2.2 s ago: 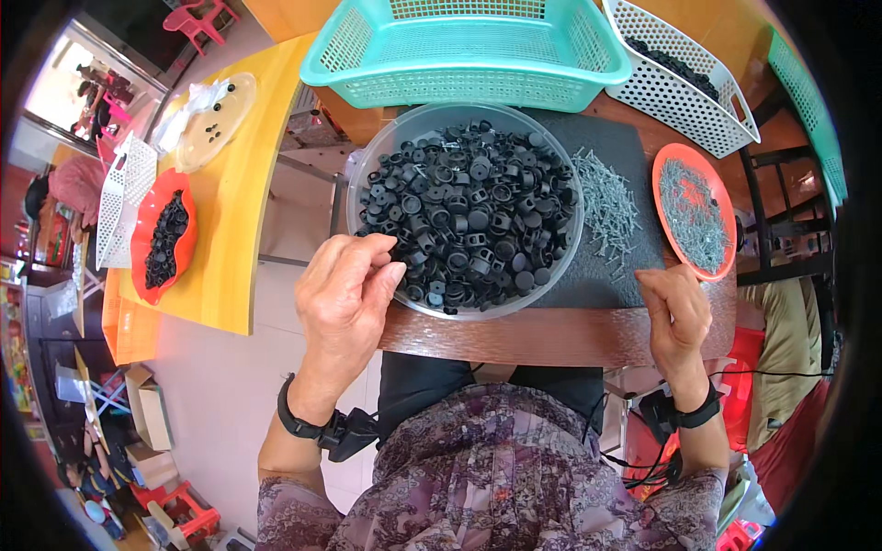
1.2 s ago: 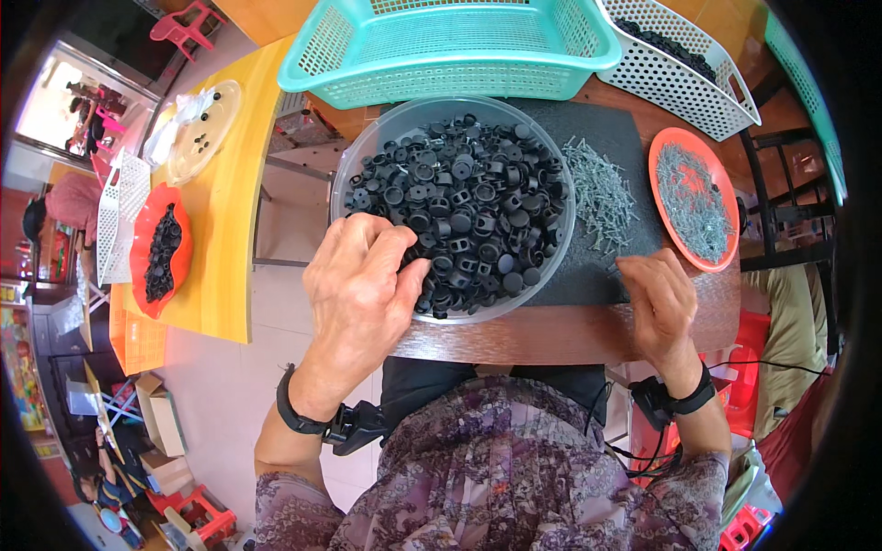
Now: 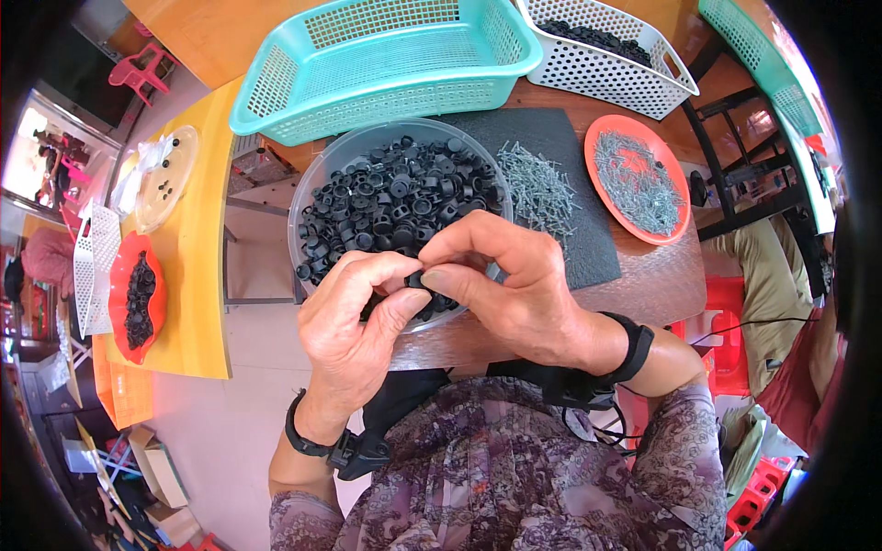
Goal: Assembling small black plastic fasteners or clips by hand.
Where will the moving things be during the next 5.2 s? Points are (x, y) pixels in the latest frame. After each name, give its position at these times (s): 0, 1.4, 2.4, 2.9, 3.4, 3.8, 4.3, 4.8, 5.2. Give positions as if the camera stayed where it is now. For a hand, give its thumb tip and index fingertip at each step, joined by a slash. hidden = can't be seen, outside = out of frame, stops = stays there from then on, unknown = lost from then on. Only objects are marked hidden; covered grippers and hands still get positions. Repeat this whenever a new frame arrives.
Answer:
small black plastic plunger: (415, 280) (419, 313) (426, 319) (419, 328) (355, 312) (351, 295) (373, 289) (394, 298) (399, 294)
small metal spring: hidden hidden (441, 315) (400, 311) (366, 307) (364, 288) (385, 284) (407, 290) hidden
left hand: (427, 295)/(409, 267) (423, 326)/(407, 297) (427, 332)/(416, 299) (425, 342)/(407, 318) (358, 320)/(341, 298) (357, 305)/(343, 281) (378, 304)/(362, 275) (406, 310)/(382, 286) (412, 307)/(388, 286)
right hand: (438, 273)/(438, 260) (574, 267)/(569, 262) (467, 313)/(469, 309) (449, 331)/(449, 312) (423, 263)/(392, 243) (412, 270)/(395, 250) (415, 293)/(404, 261) (434, 287)/(413, 252) (433, 289)/(413, 260)

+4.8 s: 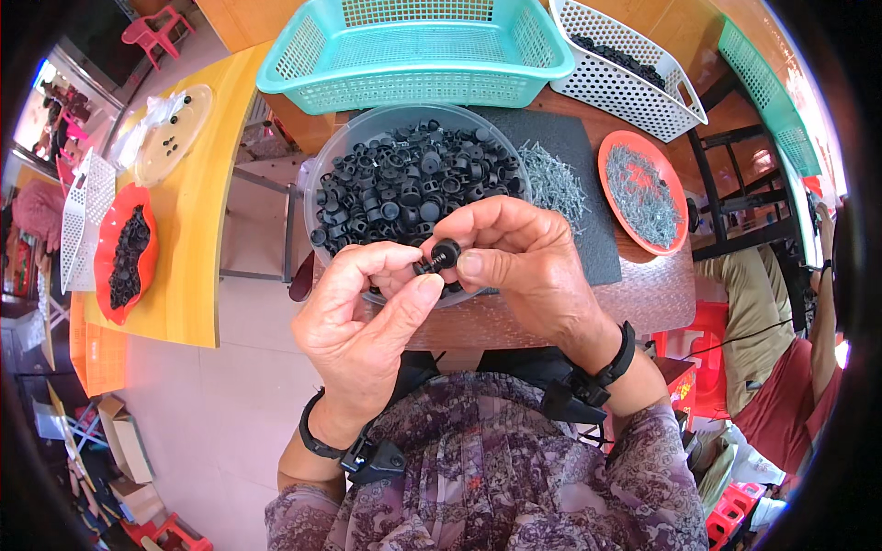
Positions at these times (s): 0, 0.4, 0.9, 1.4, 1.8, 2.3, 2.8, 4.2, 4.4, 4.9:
small black plastic plunger: (422, 267) (425, 264) (423, 264) (420, 264) (424, 264) (431, 265) (435, 263) (454, 259) (457, 260) (467, 275)
round black plastic housing: (446, 252) (443, 255) (437, 256) (436, 256) (434, 257) (438, 261) (441, 264) (459, 259) (461, 261) (470, 276)
right hand: (460, 261)/(443, 225) (458, 263)/(443, 232) (450, 264)/(437, 233) (447, 263)/(435, 237) (449, 257)/(436, 232) (454, 258)/(445, 243) (456, 258)/(450, 245) (468, 256)/(465, 248) (470, 257)/(470, 249) (479, 284)/(474, 264)

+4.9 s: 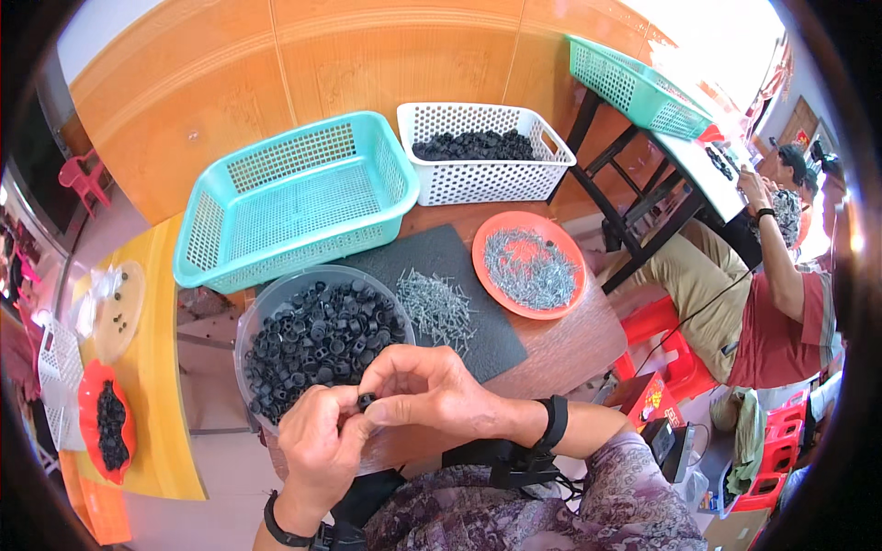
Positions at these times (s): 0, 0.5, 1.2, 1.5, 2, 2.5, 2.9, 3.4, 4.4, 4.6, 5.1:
small black plastic plunger: hidden hidden hidden hidden hidden hidden hidden hidden (363, 397) (362, 400) (344, 408)
left hand: (380, 413)/(352, 403) (240, 393)/(228, 377) (267, 395)/(259, 377) (283, 367)/(277, 346) (273, 406)/(270, 390) (277, 402)/(270, 397) (333, 401)/(328, 391) (357, 410)/(342, 388) (354, 405)/(348, 382) (358, 408)/(354, 388) (345, 414)/(334, 397)
right hand: (373, 408)/(367, 393) (507, 142)/(507, 147) (500, 140)/(502, 127) (509, 174)/(507, 160) (471, 290)/(462, 280) outside (449, 480)/(472, 471) (500, 498)/(507, 498) (375, 400)/(371, 384) (373, 401)/(374, 388) (417, 400)/(406, 396)

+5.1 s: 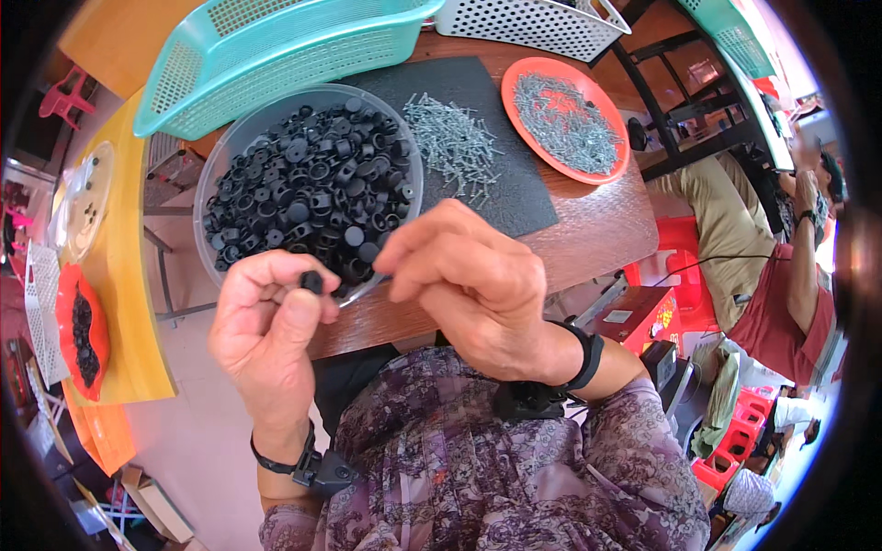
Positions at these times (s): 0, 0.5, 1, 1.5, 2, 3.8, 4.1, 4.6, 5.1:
small black plastic plunger: (311, 282) (321, 285) (341, 296) (340, 294) (335, 297) (316, 309) (286, 306) (277, 293) (263, 278)
small metal spring: hidden hidden hidden hidden (349, 293) (327, 307) (299, 298) (290, 288) (275, 268)
left hand: (311, 291)/(299, 266) (318, 296)/(302, 271) (336, 305)/(324, 276) (332, 300)/(330, 272) (333, 308)/(319, 272) (319, 326)/(301, 296) (289, 317)/(271, 292) (277, 309)/(265, 284) (259, 288)/(249, 267)
right hand: (416, 271)/(401, 265) (517, 210)/(504, 199) (496, 202)/(478, 196) (430, 258)/(432, 249) (377, 294)/(369, 276) (350, 307)/(343, 295) (351, 201)/(329, 177) (335, 197)/(318, 178) (336, 219)/(316, 198)

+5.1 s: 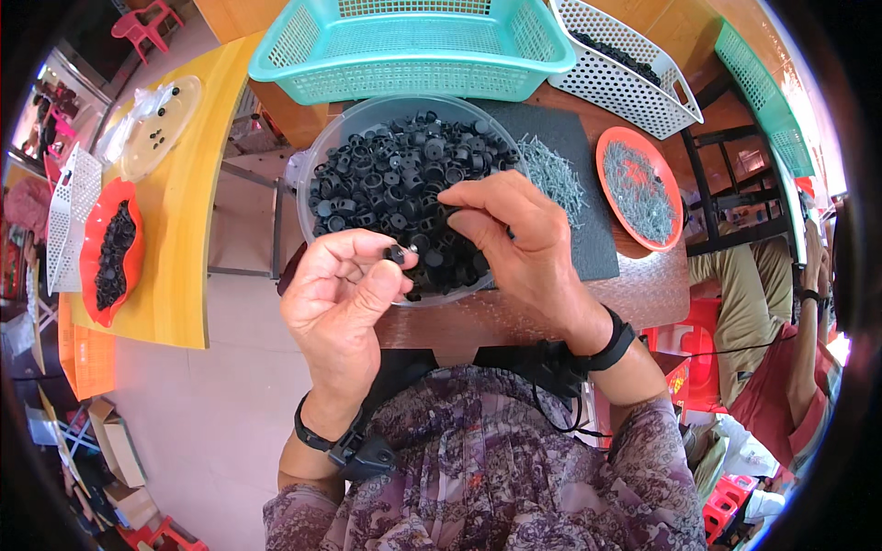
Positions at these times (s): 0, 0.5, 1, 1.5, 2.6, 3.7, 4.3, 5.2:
small black plastic plunger: (394, 255) (378, 260) (392, 250) (395, 261) (420, 269) (432, 269) (437, 266) (441, 274)
small metal spring: (411, 249) (393, 254) (404, 248) (411, 257) hidden hidden hidden hidden
round black plastic housing: hidden hidden (414, 239) (430, 256) (436, 260) (441, 265) (444, 265) (446, 273)
left hand: (392, 262)/(377, 240) (375, 267)/(364, 247) (392, 260)/(374, 237) (389, 271)/(376, 247) (428, 280)/(410, 259) (444, 288)/(427, 250) (448, 286)/(430, 248) (456, 291)/(433, 264)
right hand: (462, 223)/(458, 199) (452, 221)/(438, 208) (434, 256)/(441, 238) (442, 270)/(433, 239) (449, 270)/(435, 233) (454, 263)/(447, 243) (460, 263)/(452, 244) (459, 274)/(452, 256)

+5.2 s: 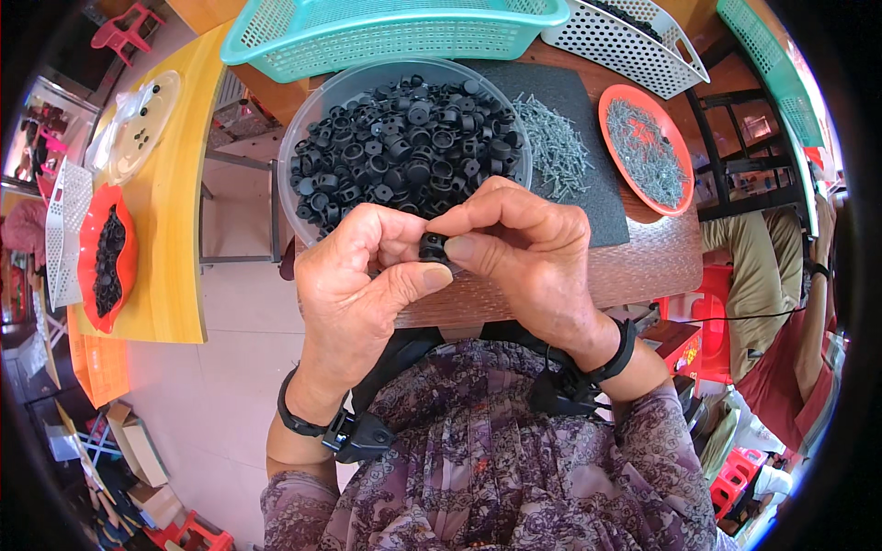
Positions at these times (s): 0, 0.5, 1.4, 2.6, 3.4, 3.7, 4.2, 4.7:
small black plastic plunger: (430, 248) (430, 243) (466, 237) hidden hidden hidden hidden hidden
round black plastic housing: (436, 247) (435, 241) (474, 234) hidden hidden hidden hidden hidden
small black plastic plunger: hidden hidden hidden hidden hidden (422, 220) (422, 229) (401, 234)
left hand: (448, 266)/(421, 237) (459, 260)/(419, 230) (447, 261)/(428, 211) (305, 214)/(308, 211) (407, 211)/(401, 208) (410, 222)/(412, 203) (418, 237)/(411, 208) (382, 234)/(400, 208)
right hand: (451, 246)/(441, 228) (449, 242)/(438, 224) (488, 240)/(490, 207) (646, 38)/(652, 33) (437, 230)/(438, 207) (443, 227)/(446, 204) (442, 231)/(446, 214) (440, 240)/(442, 224)

